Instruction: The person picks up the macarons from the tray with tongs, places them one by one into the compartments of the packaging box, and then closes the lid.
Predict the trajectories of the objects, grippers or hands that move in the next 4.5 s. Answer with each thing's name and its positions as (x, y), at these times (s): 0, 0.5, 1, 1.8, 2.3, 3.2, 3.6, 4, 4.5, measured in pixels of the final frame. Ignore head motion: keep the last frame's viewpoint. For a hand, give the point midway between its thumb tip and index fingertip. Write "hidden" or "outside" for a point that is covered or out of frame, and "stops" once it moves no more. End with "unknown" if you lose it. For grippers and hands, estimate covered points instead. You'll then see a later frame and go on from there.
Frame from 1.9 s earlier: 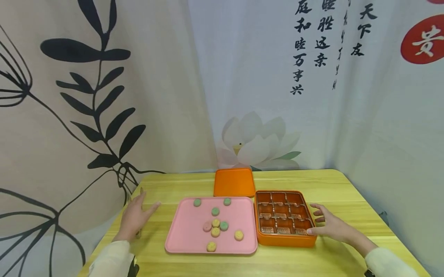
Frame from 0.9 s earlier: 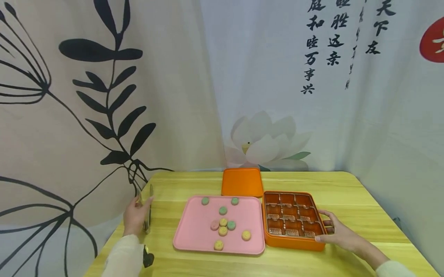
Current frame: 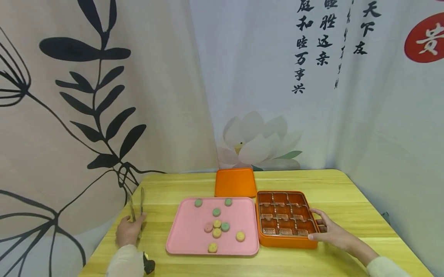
metal tongs: (137, 212) (137, 211) (137, 210) (137, 209) (136, 209) (163, 198) (168, 204) (173, 210) (180, 213)
left hand: (131, 214) (132, 215) (133, 216) (133, 217) (130, 218) (149, 207) (155, 214) (162, 220) (167, 222)

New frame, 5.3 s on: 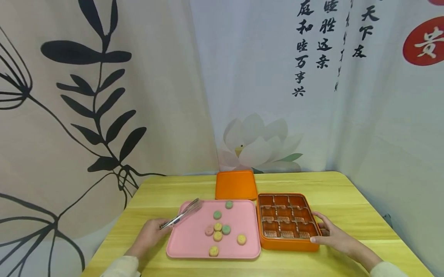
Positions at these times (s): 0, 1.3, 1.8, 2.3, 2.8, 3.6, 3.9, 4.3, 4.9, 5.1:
metal tongs: (181, 215) (212, 212) (243, 223) (248, 226) (243, 220) (210, 213) (203, 214) (193, 215) (185, 226) (185, 230)
green macaron: (198, 205) (230, 204) (265, 219) (269, 231) (266, 233) stops
left hand: (167, 225) (195, 222) (222, 230) (228, 233) (224, 228) (194, 220) (187, 221) (178, 223) (168, 232) (167, 235)

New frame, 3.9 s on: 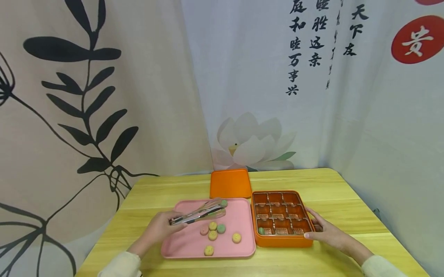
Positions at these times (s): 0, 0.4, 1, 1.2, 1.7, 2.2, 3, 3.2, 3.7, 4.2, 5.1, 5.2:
metal tongs: (198, 214) (188, 215) (179, 226) (180, 230) (181, 233) (181, 233) (181, 231) (181, 230) (190, 221) (214, 213) (255, 220) (256, 220)
pink macaron: (204, 230) (204, 230) (204, 230) (204, 230) (204, 230) (203, 229) (203, 226) (203, 224) (210, 215) (236, 209) (278, 219) (279, 220)
left hand: (182, 221) (172, 223) (163, 233) (162, 236) (164, 241) (164, 241) (164, 239) (165, 238) (173, 229) (197, 220) (235, 225) (235, 225)

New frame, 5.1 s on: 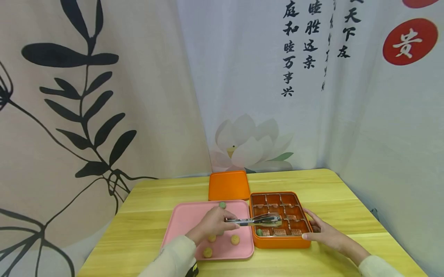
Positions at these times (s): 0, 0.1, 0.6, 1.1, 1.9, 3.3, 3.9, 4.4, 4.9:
metal tongs: (253, 221) (254, 221) (252, 220) (238, 217) (200, 225) (180, 246) (180, 249) (180, 247) (191, 235)
pink macaron: (276, 220) (277, 221) (280, 231) stops
yellow macaron: (207, 252) (207, 252) (207, 252) (207, 252) (207, 252) (207, 252) (207, 247) (203, 243) (212, 230)
left hand: (233, 226) (233, 226) (231, 226) (219, 224) (182, 230) (162, 253) (162, 256) (162, 254) (174, 242)

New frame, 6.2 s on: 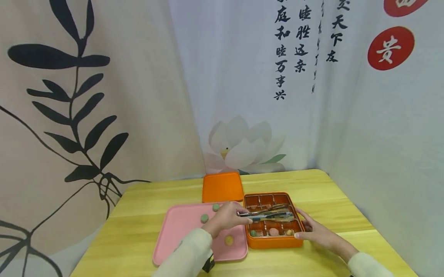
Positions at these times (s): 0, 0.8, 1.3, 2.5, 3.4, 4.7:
metal tongs: (266, 215) (225, 203) (208, 218) (206, 240) (206, 241) (214, 219)
yellow macaron: (229, 241) (229, 241) (229, 241) (229, 241) (228, 239) (235, 215)
left hand: (245, 219) (208, 210) (191, 224) (189, 246) (189, 247) (197, 227)

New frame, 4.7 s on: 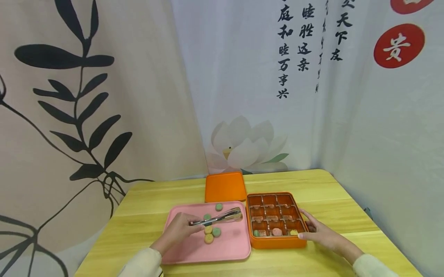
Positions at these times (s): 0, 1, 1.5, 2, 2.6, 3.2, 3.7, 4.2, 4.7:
metal tongs: (216, 219) (237, 206) (229, 205) (214, 208) (197, 212) (180, 218) (186, 222) stops
yellow macaron: (237, 215) (257, 219) stops
left hand: (199, 226) (220, 212) (212, 212) unknown

